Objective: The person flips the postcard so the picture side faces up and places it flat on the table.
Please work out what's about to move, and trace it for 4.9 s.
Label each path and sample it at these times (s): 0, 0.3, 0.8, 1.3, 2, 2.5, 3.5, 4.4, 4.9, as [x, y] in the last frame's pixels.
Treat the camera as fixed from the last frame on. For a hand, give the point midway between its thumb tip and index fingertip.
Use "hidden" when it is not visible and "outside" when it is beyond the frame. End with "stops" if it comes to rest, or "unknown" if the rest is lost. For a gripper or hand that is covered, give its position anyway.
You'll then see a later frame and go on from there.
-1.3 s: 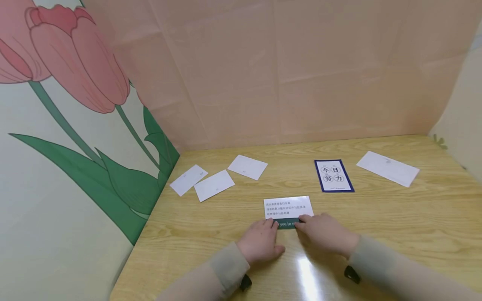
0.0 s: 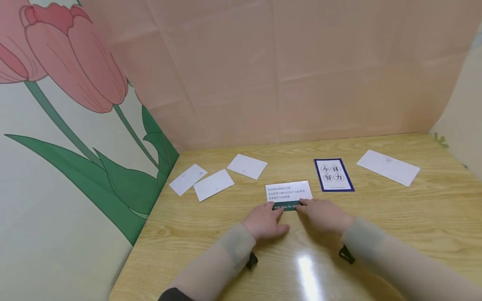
white postcard with green stripe: [289, 196] [290, 192] [291, 187] [292, 181] [293, 177] [294, 174] stops
red postcard with white back: [389, 168] [389, 168] [389, 168] [389, 168] [388, 166] [394, 169] [405, 191] [371, 213] [336, 214]
left hand: [296, 218] [296, 213] [297, 206] [297, 199] [298, 193] [299, 191] [297, 184] [299, 190] [302, 200]
right hand: [312, 211] [316, 207] [346, 191] [371, 178] [376, 172] [383, 179] [398, 207] [376, 242] [340, 242]

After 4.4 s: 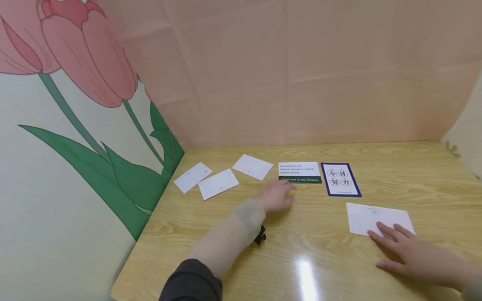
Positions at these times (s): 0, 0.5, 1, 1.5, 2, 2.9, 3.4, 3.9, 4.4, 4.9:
red postcard with white back: [380, 220] [343, 219] [315, 217] [296, 213] stops
left hand: [304, 193] [307, 203] [302, 208] [290, 208] [289, 208] [290, 209] [289, 209] [289, 208] stops
right hand: [382, 249] [346, 247] [316, 244] [297, 238] [306, 218] [315, 209] [316, 210] [316, 209] [316, 209] [317, 205]

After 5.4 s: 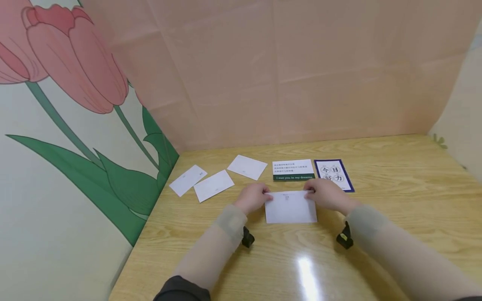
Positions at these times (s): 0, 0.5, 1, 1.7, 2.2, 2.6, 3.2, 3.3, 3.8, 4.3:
left hand: [280, 198] [281, 196] [281, 199] [283, 211] [284, 217] [285, 223] stops
right hand: [313, 195] [315, 191] [317, 198] [321, 213] [319, 219] [320, 222] [319, 226] [317, 226] [294, 218] [288, 225]

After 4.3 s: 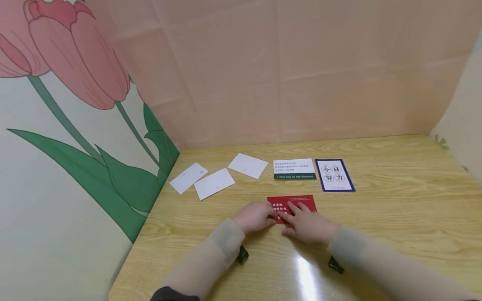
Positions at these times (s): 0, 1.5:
red postcard with white back: [292, 209] [317, 217]
right hand: [289, 223] [315, 236]

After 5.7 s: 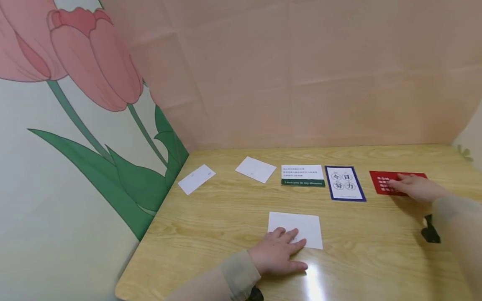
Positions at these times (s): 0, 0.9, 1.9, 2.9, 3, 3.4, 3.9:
left hand: [317, 253] [318, 254] [306, 244] [287, 219] stops
right hand: [404, 180] [340, 198] [320, 222] stops

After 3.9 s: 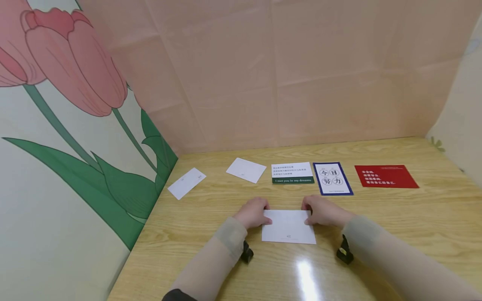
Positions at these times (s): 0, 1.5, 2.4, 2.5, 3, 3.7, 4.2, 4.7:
dark blue postcard with white back: [288, 227] [290, 221] [289, 208] [289, 206] [288, 202] [289, 204] [289, 207] [289, 209]
left hand: [279, 218] [280, 210] [280, 200] [280, 199] [279, 197] [279, 205] [280, 211] [282, 217]
right hand: [312, 218] [315, 209] [317, 199] [317, 198] [315, 196] [317, 204] [318, 212] [318, 218]

